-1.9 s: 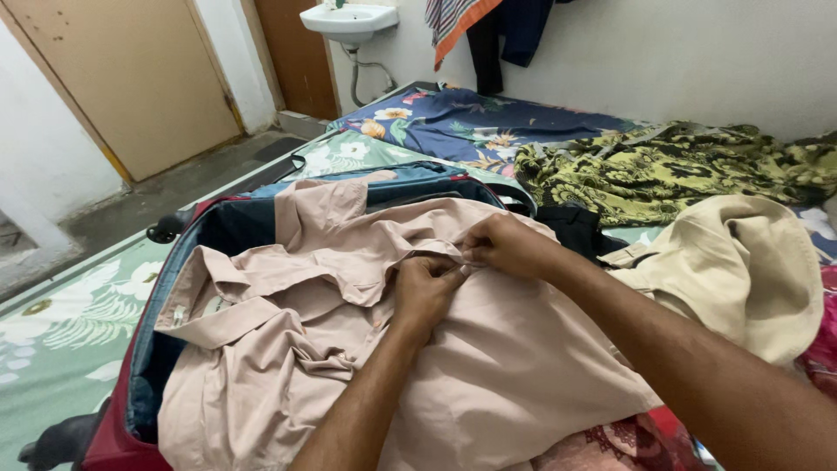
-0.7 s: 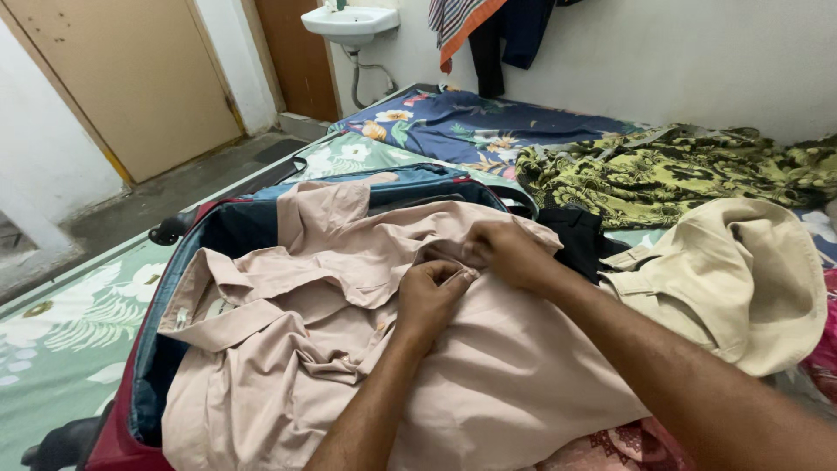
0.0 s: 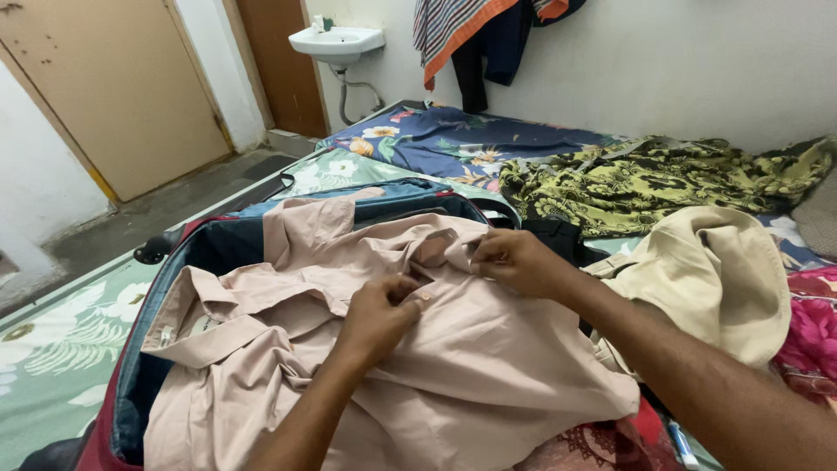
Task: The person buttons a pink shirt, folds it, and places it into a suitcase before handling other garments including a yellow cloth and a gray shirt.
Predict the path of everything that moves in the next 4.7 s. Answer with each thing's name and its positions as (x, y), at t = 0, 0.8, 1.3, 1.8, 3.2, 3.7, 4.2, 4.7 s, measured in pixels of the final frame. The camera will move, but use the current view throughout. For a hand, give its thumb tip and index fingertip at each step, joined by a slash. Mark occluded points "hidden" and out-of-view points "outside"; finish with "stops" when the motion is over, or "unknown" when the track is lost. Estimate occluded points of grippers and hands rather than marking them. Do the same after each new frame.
pink button-up shirt: (386, 347) (385, 340) (388, 335) (383, 334) (386, 336) (410, 339) (390, 331) (396, 326)
left hand: (421, 301)/(420, 291) (524, 255)/(519, 252) (500, 253)/(501, 266) (503, 268)/(503, 275) (500, 246)/(490, 223) (446, 290)/(437, 237) (247, 322)/(248, 273) (225, 220)/(221, 211)
right hand: (473, 271)/(470, 264) (528, 254)/(523, 247) (500, 249)/(497, 248) (495, 258)/(500, 258) (515, 230)/(506, 250) (561, 205)/(559, 206) (473, 251)/(471, 230) (505, 181)/(490, 180)

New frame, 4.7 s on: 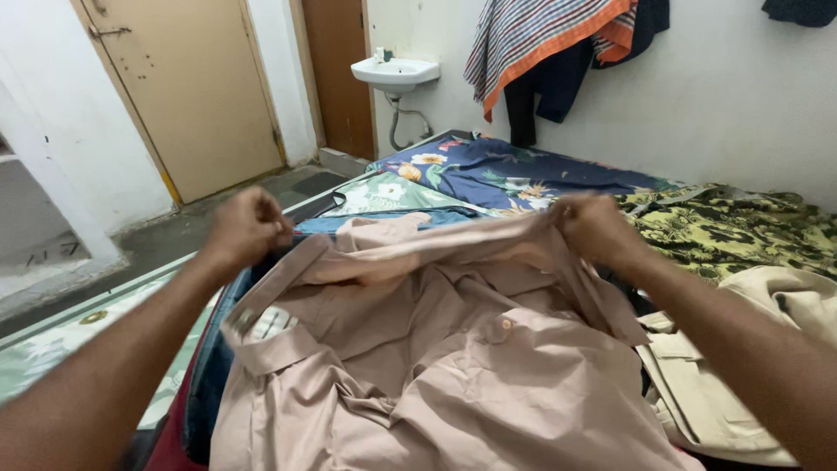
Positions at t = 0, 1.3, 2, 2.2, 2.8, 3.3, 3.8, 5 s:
pink button-up shirt: (438, 351) (418, 356) (473, 351) (446, 347) (446, 344) (450, 346) (503, 328) (530, 338)
left hand: (284, 228)/(280, 219) (244, 324)/(226, 326) (310, 323)/(307, 316) (302, 245)/(313, 247) (311, 395)/(322, 361) (321, 385)/(321, 364) (359, 317)/(373, 249) (413, 403)/(439, 279)
right hand: (562, 215)/(545, 212) (512, 334)/(506, 323) (607, 264)/(589, 237) (512, 355)/(491, 296) (563, 383)/(523, 350) (498, 299)/(503, 292) (656, 111)/(634, 111) (620, 197)/(600, 181)

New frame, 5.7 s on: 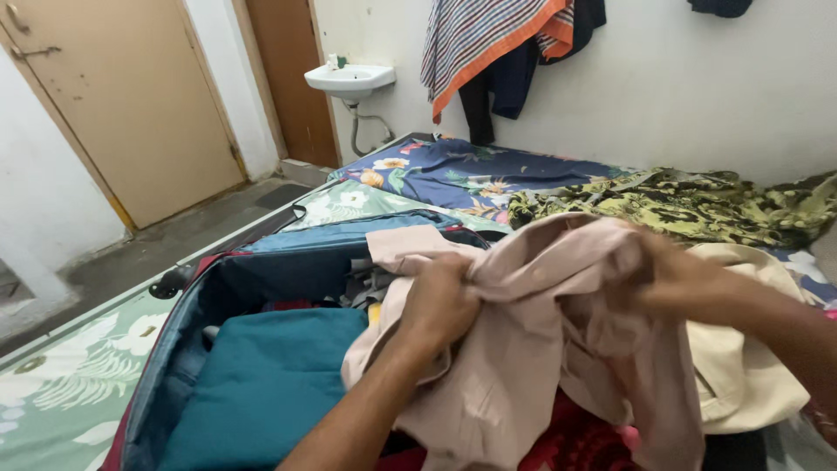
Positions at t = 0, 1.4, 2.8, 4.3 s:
pink button-up shirt: (530, 334) (630, 255) (559, 277) (559, 277)
gray button-up shirt: (366, 281) (366, 281) (366, 281) (315, 323)
left hand: (470, 284)/(480, 270) (321, 348)/(317, 324) (337, 352)/(321, 327) (338, 342)/(327, 323)
right hand: (599, 291)/(596, 266) (649, 270)/(658, 261) (404, 318)/(422, 319) (404, 309)/(373, 302)

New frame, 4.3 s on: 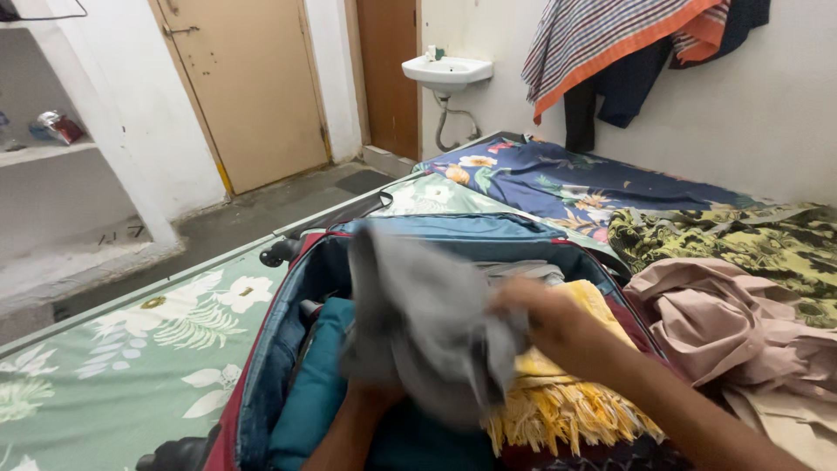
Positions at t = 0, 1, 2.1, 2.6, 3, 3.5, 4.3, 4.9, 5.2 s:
gray button-up shirt: (432, 327) (433, 364) (492, 388) (502, 381) (482, 383) (502, 399) (491, 384) (491, 392) (490, 393)
left hand: (438, 347)/(425, 324) (370, 328)/(392, 339) (330, 344)/(307, 288) (382, 342)/(384, 334) (410, 360)/(388, 332) (418, 367)/(394, 330) (424, 408)/(410, 332) (418, 402)/(410, 335) (412, 397)/(410, 339)
right hand: (524, 329)/(493, 316) (455, 465)/(423, 368) (655, 291)/(663, 264) (413, 329)/(446, 284) (542, 278)/(540, 270) (732, 311)/(769, 304) (716, 303)/(707, 283) (666, 401)/(615, 326) (661, 371)/(643, 350)

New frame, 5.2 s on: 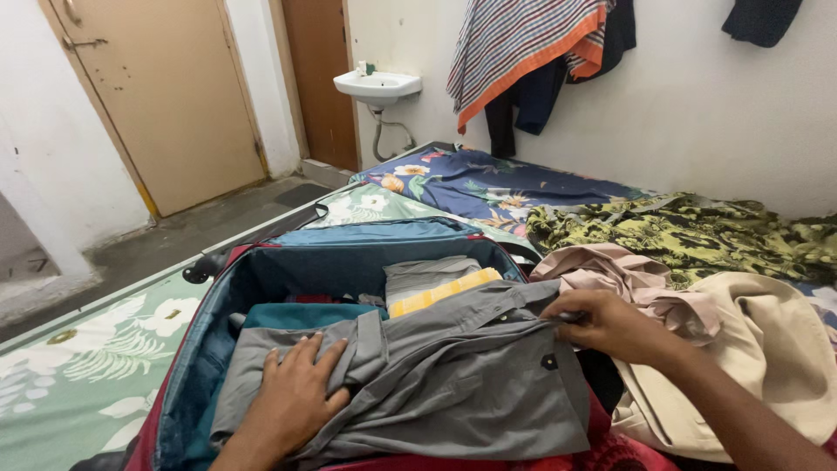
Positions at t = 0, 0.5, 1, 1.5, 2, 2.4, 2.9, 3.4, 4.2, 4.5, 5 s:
gray button-up shirt: (418, 377) (423, 367) (429, 268) (415, 347) (400, 352) (390, 353) (400, 357) (388, 357) (364, 371) (363, 377) (372, 370)
left hand: (347, 391)/(343, 337) (313, 360)/(332, 315) (209, 224)/(181, 197) (177, 302)/(140, 291) (173, 313)/(130, 290) (122, 340)/(72, 340) (309, 310)/(305, 289) (317, 356)/(318, 348) (437, 342)/(422, 328) (408, 316)/(403, 330) (446, 438)/(427, 446)
right hand: (556, 336)/(543, 321) (553, 301)/(533, 291) (638, 182)/(625, 169) (568, 288)/(563, 286) (440, 333)/(442, 312) (472, 311)/(468, 290) (568, 301)/(567, 287) (543, 283)/(543, 265) (466, 347)/(487, 338) (476, 361)/(491, 354) (604, 309)/(587, 330)

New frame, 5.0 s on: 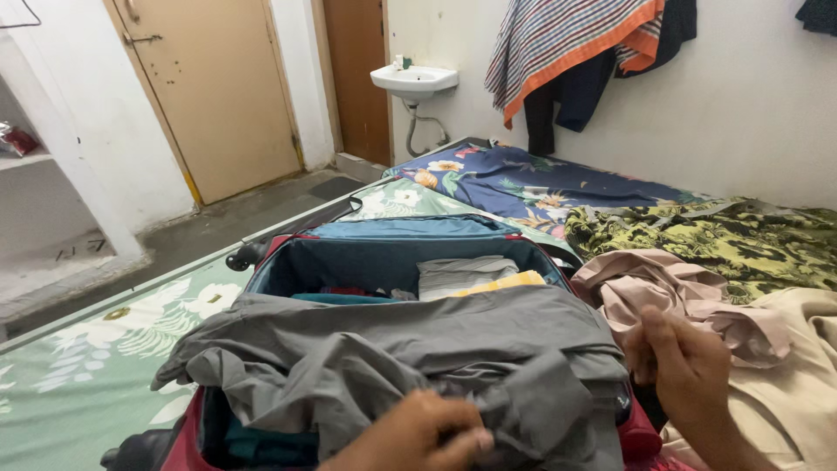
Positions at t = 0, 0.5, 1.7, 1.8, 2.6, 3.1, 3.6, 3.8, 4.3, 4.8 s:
gray button-up shirt: (405, 366) (406, 364) (422, 303) (421, 311) (411, 343) (413, 350) (401, 350) stops
left hand: (480, 442)/(460, 448) outside/(490, 460) (345, 264)/(316, 213) (349, 288)/(326, 222) (337, 304)/(330, 294) (338, 309)/(328, 294) (340, 321)/(328, 307) stops
right hand: (654, 319)/(632, 340) (545, 359)/(527, 313) (506, 217)/(533, 176) (494, 235)/(522, 183) (444, 438)/(423, 365) (445, 423)/(425, 369) (443, 400)/(427, 370) (441, 401)/(426, 373) (438, 409)/(427, 372) (436, 440)/(425, 369)

